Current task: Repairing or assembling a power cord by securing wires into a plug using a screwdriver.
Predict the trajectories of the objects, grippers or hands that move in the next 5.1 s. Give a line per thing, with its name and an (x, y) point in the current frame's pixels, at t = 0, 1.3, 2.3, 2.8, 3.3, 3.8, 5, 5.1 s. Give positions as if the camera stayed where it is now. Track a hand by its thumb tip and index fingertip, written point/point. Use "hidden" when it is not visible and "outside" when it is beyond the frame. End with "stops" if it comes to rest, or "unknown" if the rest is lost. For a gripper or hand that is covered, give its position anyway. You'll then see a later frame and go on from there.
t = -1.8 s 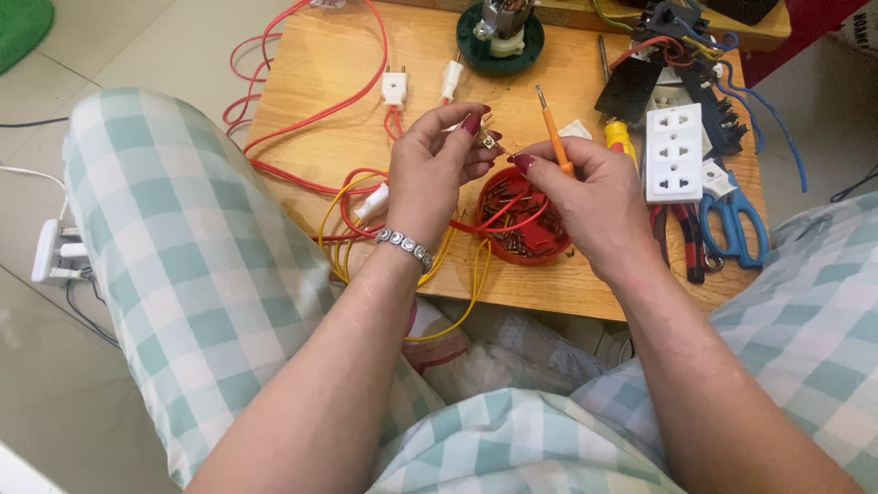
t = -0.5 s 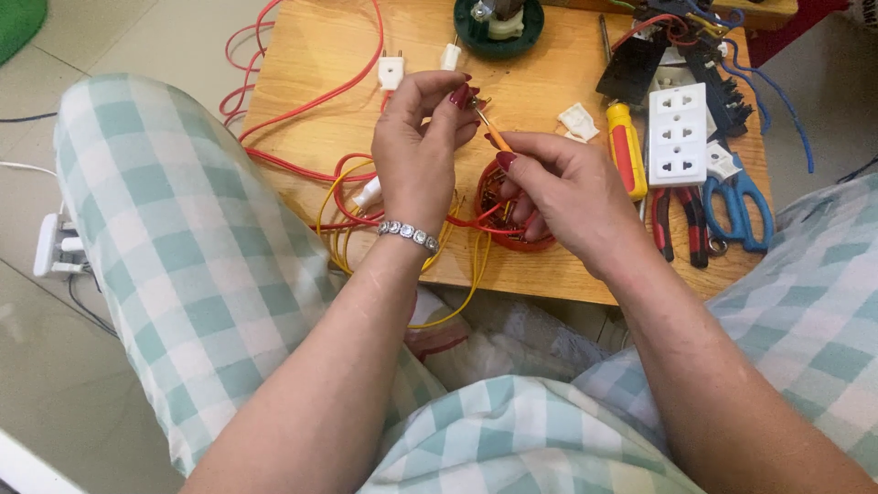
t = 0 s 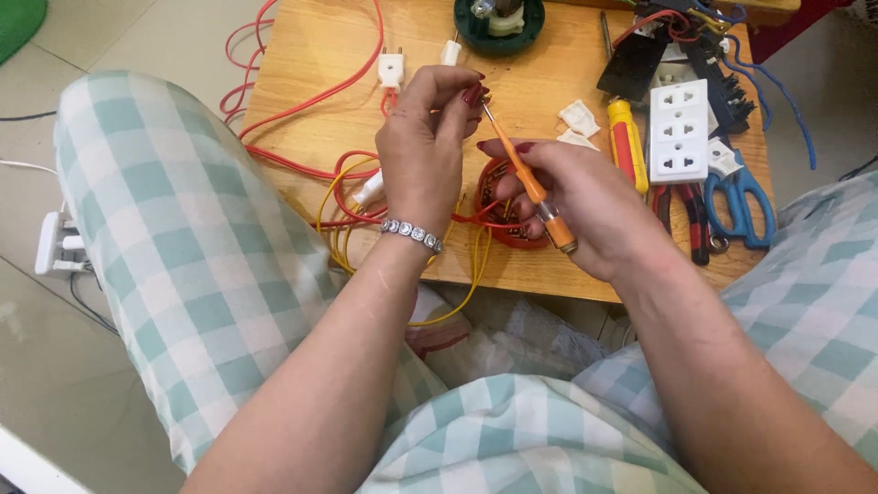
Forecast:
orange tester screwdriver: (527, 176) (533, 155) (573, 168) (596, 140) (574, 143) (560, 141) stops
brass plug pin with screw terminal: (481, 97) (471, 106) (446, 104) (446, 101) (455, 101) (458, 100) (493, 121) (493, 121)
red cord with stripped ends: (483, 224) (483, 224) (490, 224) (491, 214) (491, 215) (490, 219) (502, 217) (502, 218)
left hand: (465, 101)/(475, 81) (463, 106)/(470, 76) (435, 98)/(426, 70) (436, 93)/(430, 70) (442, 99)/(441, 81) (445, 104)/(449, 79) (484, 108)/(488, 97) (483, 107)/(487, 98)
right hand: (531, 153)/(487, 150) (517, 183)/(514, 145) (550, 195)/(547, 196) (560, 168)/(559, 160) (541, 155)/(532, 138) (526, 153)/(519, 146) (526, 155)/(526, 146) (526, 155)/(526, 146)

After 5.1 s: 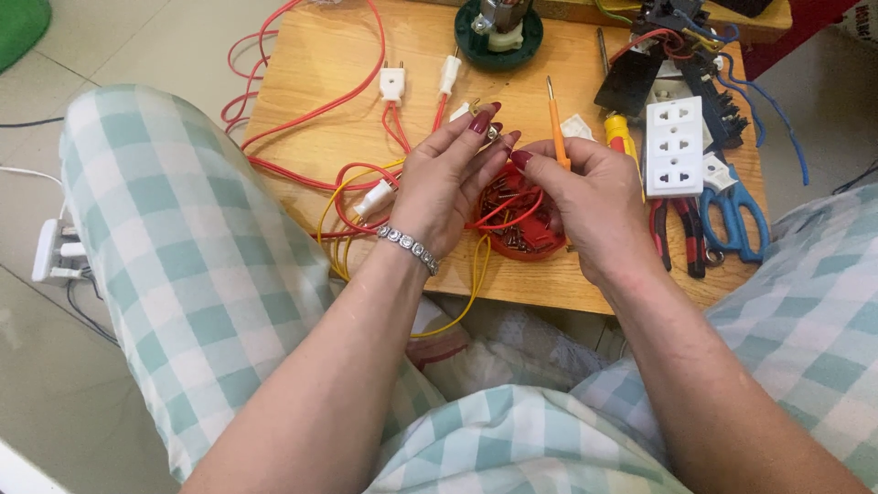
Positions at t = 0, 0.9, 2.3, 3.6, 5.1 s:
brass plug pin with screw terminal: (490, 133) (503, 136) (506, 142) (498, 149) (476, 133)
red cord with stripped ends: (499, 228) (499, 224) (498, 222) (502, 229) (493, 207)
left hand: (480, 119)/(484, 110) (491, 121)/(496, 115) (501, 125)/(490, 119) (492, 138)/(483, 136) (466, 124)/(462, 127)
right hand: (522, 166)/(523, 157) (514, 159)/(524, 156) (515, 161)/(524, 152) (504, 171)/(519, 153) (547, 174)/(538, 155)

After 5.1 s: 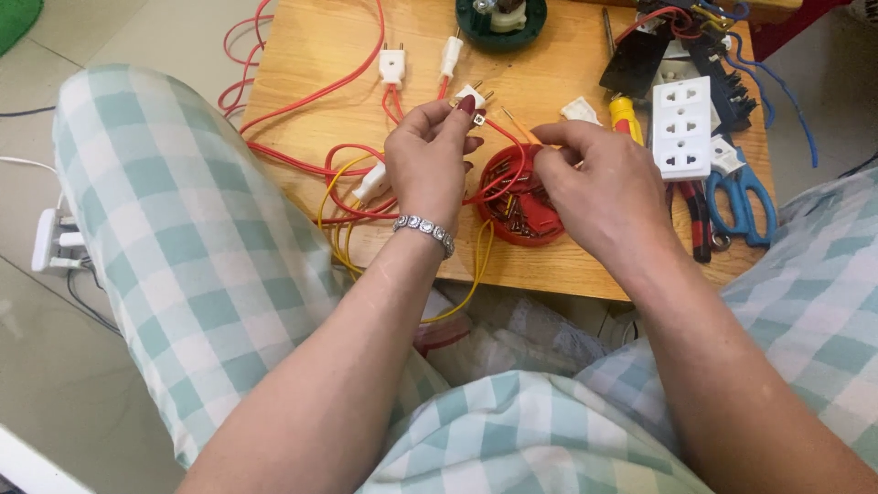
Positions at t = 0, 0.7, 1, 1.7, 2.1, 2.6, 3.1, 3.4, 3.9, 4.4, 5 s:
left hand: (466, 108)/(462, 112) (463, 108)/(459, 107) (462, 107)/(462, 107) (468, 109)/(472, 104) (476, 120)/(482, 116) (477, 120)/(485, 113) (471, 108)/(472, 100) (470, 103)/(464, 102) (476, 105)/(469, 104) stops
right hand: (550, 159)/(540, 140) (535, 173)/(527, 158) (541, 167)/(524, 144) (536, 175)/(523, 153) (540, 175)/(520, 168) (551, 167)/(534, 177) (543, 170)/(542, 144) (546, 167)/(541, 146) (545, 169)/(546, 148) (551, 149)/(535, 175) (545, 160)/(525, 150)

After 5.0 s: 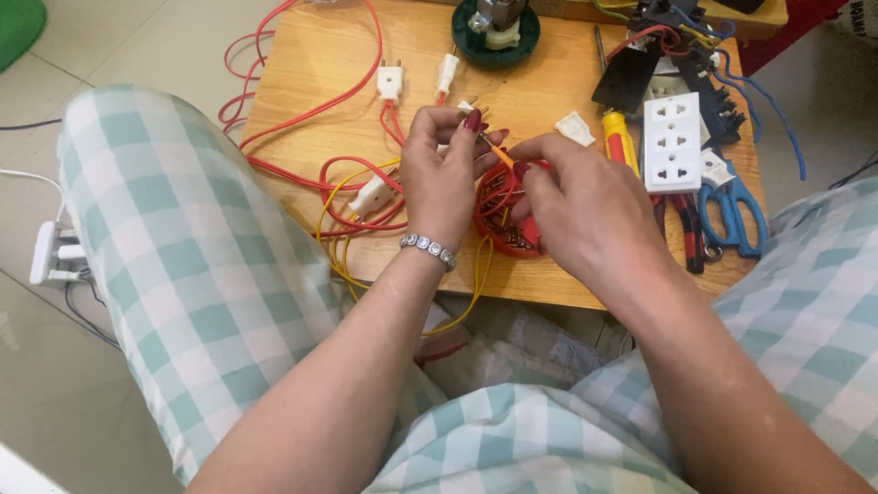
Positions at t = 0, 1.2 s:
right hand: (539, 173)/(520, 163) (522, 187)/(514, 171)

